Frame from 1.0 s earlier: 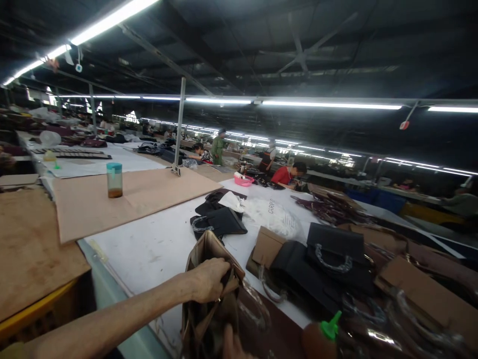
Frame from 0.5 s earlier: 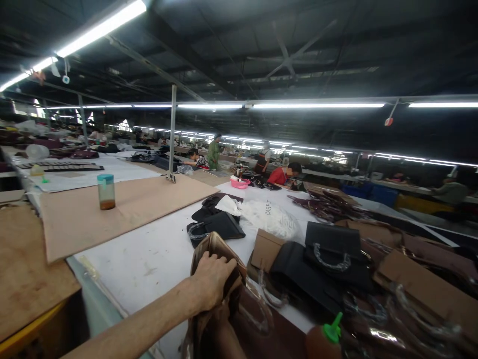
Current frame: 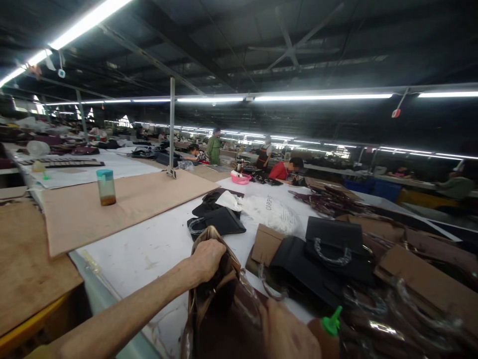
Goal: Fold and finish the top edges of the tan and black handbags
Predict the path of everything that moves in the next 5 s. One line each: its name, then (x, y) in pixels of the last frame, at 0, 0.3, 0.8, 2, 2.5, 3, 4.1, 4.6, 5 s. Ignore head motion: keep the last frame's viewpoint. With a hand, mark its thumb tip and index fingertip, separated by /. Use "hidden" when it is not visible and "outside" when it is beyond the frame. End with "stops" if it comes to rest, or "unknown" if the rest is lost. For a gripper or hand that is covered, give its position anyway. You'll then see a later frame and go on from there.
tan leather handbag: (222, 304) (216, 301) (206, 301) (193, 312) (192, 316) (189, 325) (199, 347) (203, 328) (200, 312)
left hand: (215, 266)/(220, 262) (212, 262)/(213, 262) (187, 255)/(205, 237) outside unknown
right hand: (262, 304)/(260, 306) (228, 269)/(233, 255) (233, 291)/(233, 270) (219, 307)/(224, 287) (222, 284)/(222, 286) (220, 306)/(222, 294) (227, 306)/(224, 291) (232, 303)/(231, 287) unknown

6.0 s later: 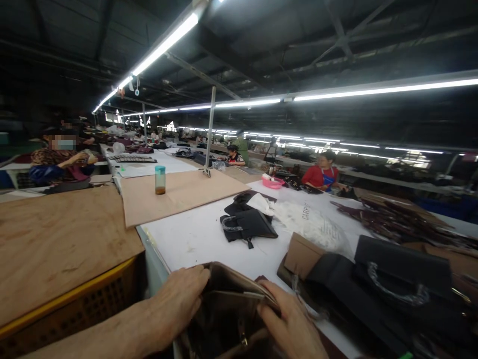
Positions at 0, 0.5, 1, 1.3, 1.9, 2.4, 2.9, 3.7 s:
tan leather handbag: (230, 319) (235, 329) (231, 323) (231, 324) (230, 323) (229, 318) (229, 318) (246, 342)
left hand: (194, 295)/(205, 289) (227, 290)/(220, 291) (222, 270)/(219, 275) (223, 261)/(224, 264) (226, 262)/(224, 264) (224, 257)/(223, 261) (223, 256)/(226, 255) (236, 275)/(245, 281)

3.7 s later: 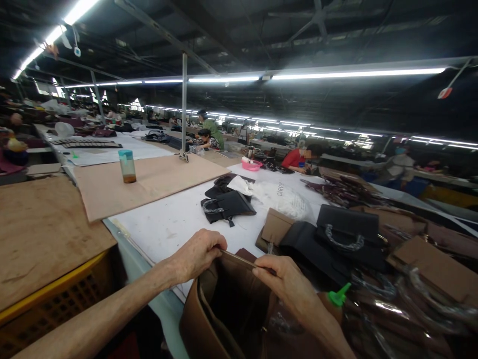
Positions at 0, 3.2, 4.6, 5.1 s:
tan leather handbag: (228, 309) (243, 270) (239, 293) (237, 280)
right hand: (257, 270)/(262, 287) (265, 259)/(261, 265) (256, 259)/(257, 259) (258, 253)/(255, 254)

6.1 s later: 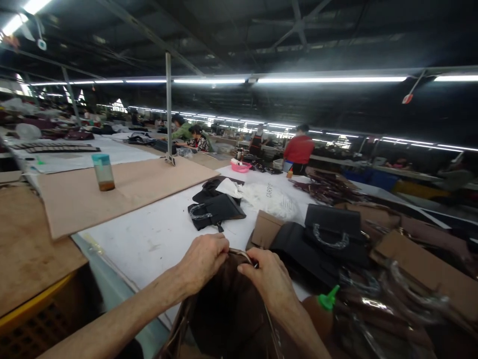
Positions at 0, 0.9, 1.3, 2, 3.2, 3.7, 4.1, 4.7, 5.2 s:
tan leather handbag: (224, 314) (224, 314) (227, 314) (223, 313) (200, 331) (197, 329) (192, 331) (195, 326) (201, 313)
left hand: (222, 254)/(222, 259) (223, 252)/(223, 257) (223, 254)/(223, 258) (220, 253)/(224, 246) (214, 267)/(220, 267) (211, 260)/(210, 271) (201, 264)/(206, 273) (180, 278)/(190, 284) (193, 249)/(198, 253)
right hand: (243, 267)/(245, 272) (247, 255)/(248, 267) (248, 254)/(249, 265) (233, 254)/(233, 264) (239, 268)/(238, 280) (236, 266)/(238, 278) (218, 266)/(216, 272) (211, 270)/(207, 276) (216, 268)/(210, 265)

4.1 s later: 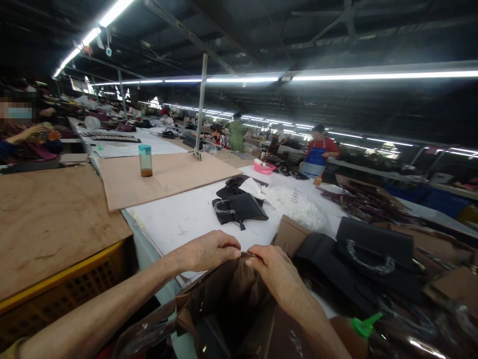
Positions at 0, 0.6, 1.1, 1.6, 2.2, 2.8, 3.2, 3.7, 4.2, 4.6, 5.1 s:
tan leather handbag: (228, 314) (231, 311) (233, 301) (235, 289) (235, 288) (235, 287) (230, 281) (237, 291) (236, 290) stops
left hand: (238, 256)/(240, 265) (218, 264)/(225, 272) (227, 241)/(230, 245) (227, 246)/(233, 251) (229, 246)/(228, 249) (228, 242)/(226, 242) (228, 242)/(232, 243) (232, 244)/(236, 247) (232, 245)/(236, 247) (232, 248)/(241, 250) (206, 255)/(214, 241)
right hand: (251, 262)/(248, 266) (245, 263)/(241, 268) (248, 263)/(242, 259) (247, 256)/(243, 255) (247, 253)/(250, 260) (246, 246)/(245, 251) (247, 246)/(248, 255) (250, 250)/(252, 260) (250, 249)/(251, 259) (242, 249)/(242, 254) (246, 248)/(252, 260)

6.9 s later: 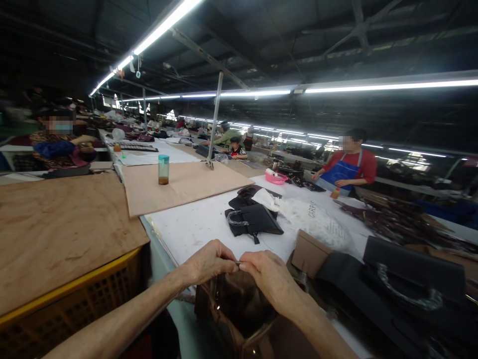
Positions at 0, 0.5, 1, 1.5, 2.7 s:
tan leather handbag: (245, 314) (245, 310) (245, 312) (241, 313) (222, 304)
left hand: (236, 271)/(240, 276) (222, 269)/(224, 268) (226, 267)/(229, 275) (223, 263)/(227, 272) (216, 274)/(223, 279)
right hand: (244, 266)/(248, 280) (248, 266)/(254, 280) (247, 268)/(250, 282) (232, 263)/(236, 275) (223, 270)/(225, 283)

